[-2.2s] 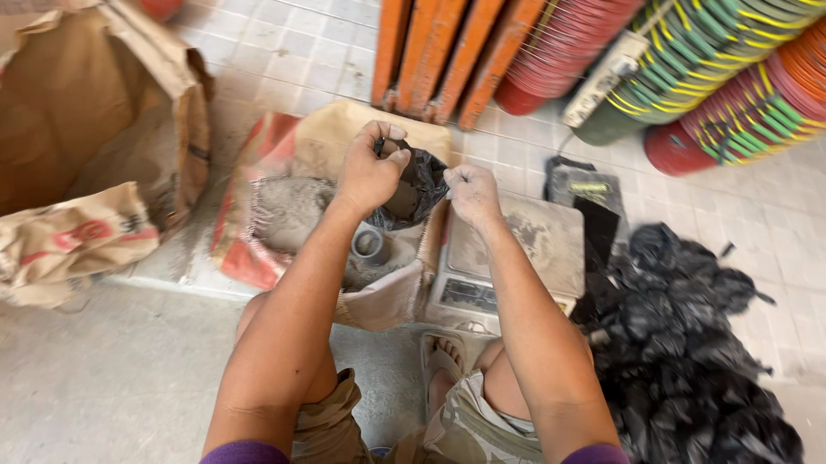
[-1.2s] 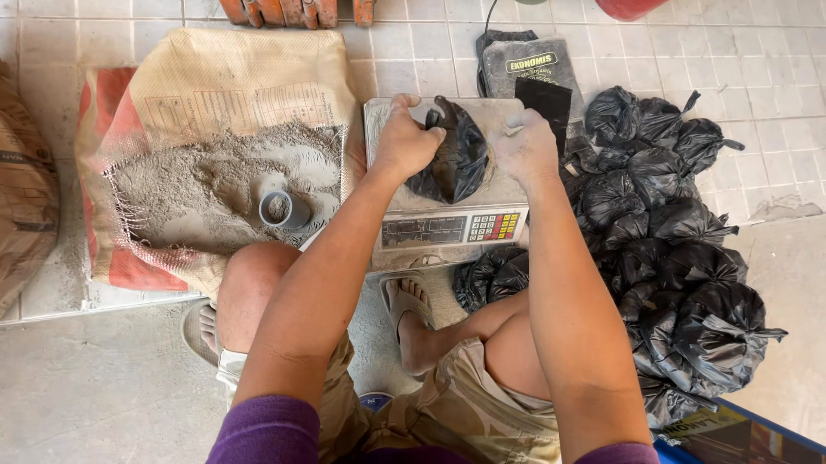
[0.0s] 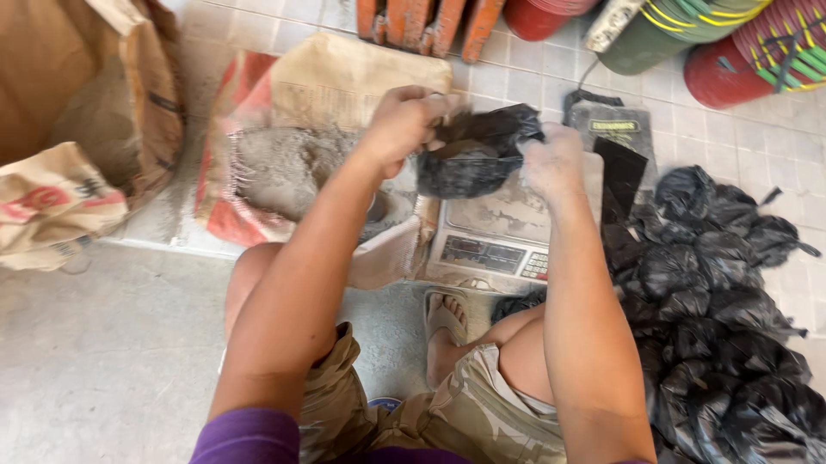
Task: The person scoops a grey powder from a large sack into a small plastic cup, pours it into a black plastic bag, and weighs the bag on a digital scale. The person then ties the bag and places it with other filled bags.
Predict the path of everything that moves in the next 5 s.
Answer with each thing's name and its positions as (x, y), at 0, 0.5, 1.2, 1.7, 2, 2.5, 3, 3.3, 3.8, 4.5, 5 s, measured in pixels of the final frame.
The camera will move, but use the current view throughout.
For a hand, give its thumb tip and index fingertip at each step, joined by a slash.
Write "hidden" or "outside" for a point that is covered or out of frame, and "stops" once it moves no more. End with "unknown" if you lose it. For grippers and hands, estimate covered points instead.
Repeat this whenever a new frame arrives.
open black plastic bag: (472, 155) (299, 204) (291, 205) (280, 228) (280, 230) (277, 205) (269, 199) (269, 196) (281, 199) (279, 209) (271, 225)
small grey plastic cup: (377, 208) (377, 208) (335, 194) (303, 185) (294, 184) (379, 175) (378, 175) (378, 175) (377, 175) (376, 196) (315, 174)
left hand: (453, 97)/(450, 104) (264, 164)/(261, 166) (265, 189)/(264, 189) (278, 193)/(276, 182) (276, 198)/(271, 184) (248, 200)/(248, 194) (250, 191)/(243, 195) (241, 186)/(246, 195) (254, 186)/(254, 186) (262, 185)/(258, 190) (235, 164)/(250, 178)
right hand: (524, 144)/(522, 142) (337, 178)/(354, 162) (312, 187)/(326, 166) (302, 210)/(269, 178) (280, 194)/(278, 189) (350, 208)/(360, 168) (372, 188)/(377, 184) (347, 212)/(355, 190) (352, 198)/(364, 159) (344, 217)/(374, 184) (309, 198)/(281, 158)

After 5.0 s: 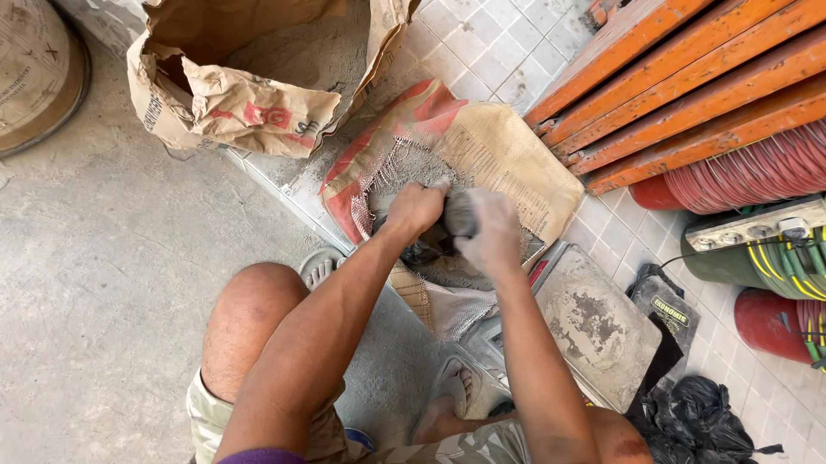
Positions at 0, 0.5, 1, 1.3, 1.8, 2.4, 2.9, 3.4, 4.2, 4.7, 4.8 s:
open black plastic bag: (426, 242) (436, 239) (445, 238) (437, 248) (466, 230) (611, 294) (652, 342) (655, 344) (654, 327) (499, 237) (455, 236)
small grey plastic cup: (461, 214) (488, 223) (474, 258) stops
left hand: (444, 183)/(427, 192) (441, 182)/(424, 195) (450, 186)/(425, 196) (462, 194)/(431, 203) (485, 193)/(469, 192) (653, 247)/(639, 249) (684, 312)/(671, 310) (666, 322)/(655, 314) (683, 289)/(668, 295) (516, 184)/(496, 185) (471, 187)/(451, 188)
right hand: (462, 236)/(469, 196) (464, 242)/(498, 207) (453, 278)/(484, 260) (451, 247)/(458, 245) (502, 199)/(504, 196) (659, 279)/(662, 289) (675, 347)/(685, 351) (674, 351)/(695, 354) (691, 321)/(692, 321) (548, 223)/(547, 228) (508, 221)/(506, 226)

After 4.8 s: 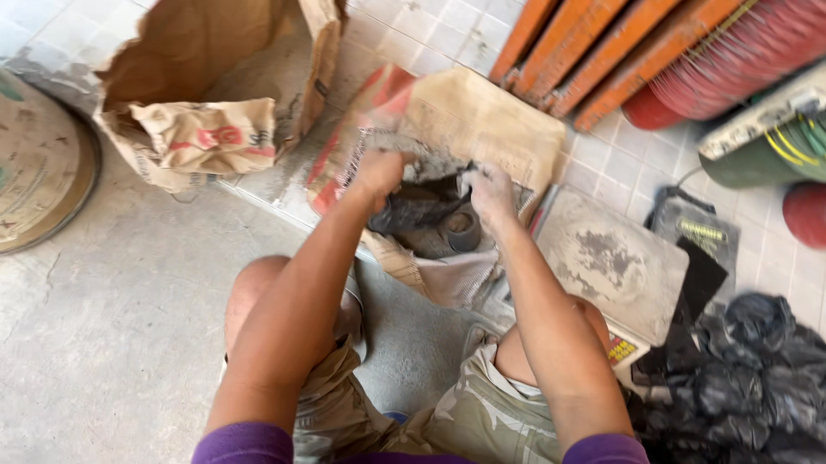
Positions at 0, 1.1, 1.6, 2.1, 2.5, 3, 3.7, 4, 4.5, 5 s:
open black plastic bag: (419, 206) (402, 216) (403, 215) (412, 212) (395, 224) (387, 231) (388, 238) stops
small grey plastic cup: (461, 229) hidden hidden hidden (446, 176) (436, 198) (422, 227) (422, 225) (426, 218) (429, 218)
left hand: (418, 154)/(405, 162) (402, 180)/(395, 187) (394, 178)/(384, 179) (400, 177)/(391, 180) (395, 169)/(392, 180) (393, 195)/(392, 203) (392, 190)/(390, 201) (391, 189)/(392, 200) (384, 183)/(387, 195) (391, 186)/(396, 199)
right hand: (468, 179)/(466, 184) (418, 236)/(440, 204) (451, 236)/(453, 212) (465, 191)/(468, 186) (419, 200)/(432, 159) (418, 234)/(413, 224) (417, 242)/(403, 208) (419, 241)/(407, 206) (414, 240)/(412, 198) (425, 237)/(411, 198)

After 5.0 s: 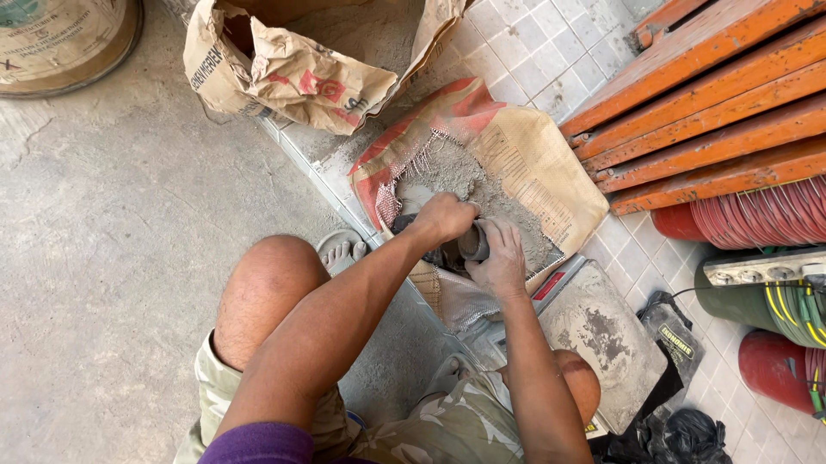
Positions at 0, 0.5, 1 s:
open black plastic bag: (445, 253) (448, 255) (467, 247)
small grey plastic cup: (474, 241) (474, 241) (532, 238)
right hand: (473, 263)/(479, 221) (475, 260)/(474, 222) (508, 237)/(547, 228)

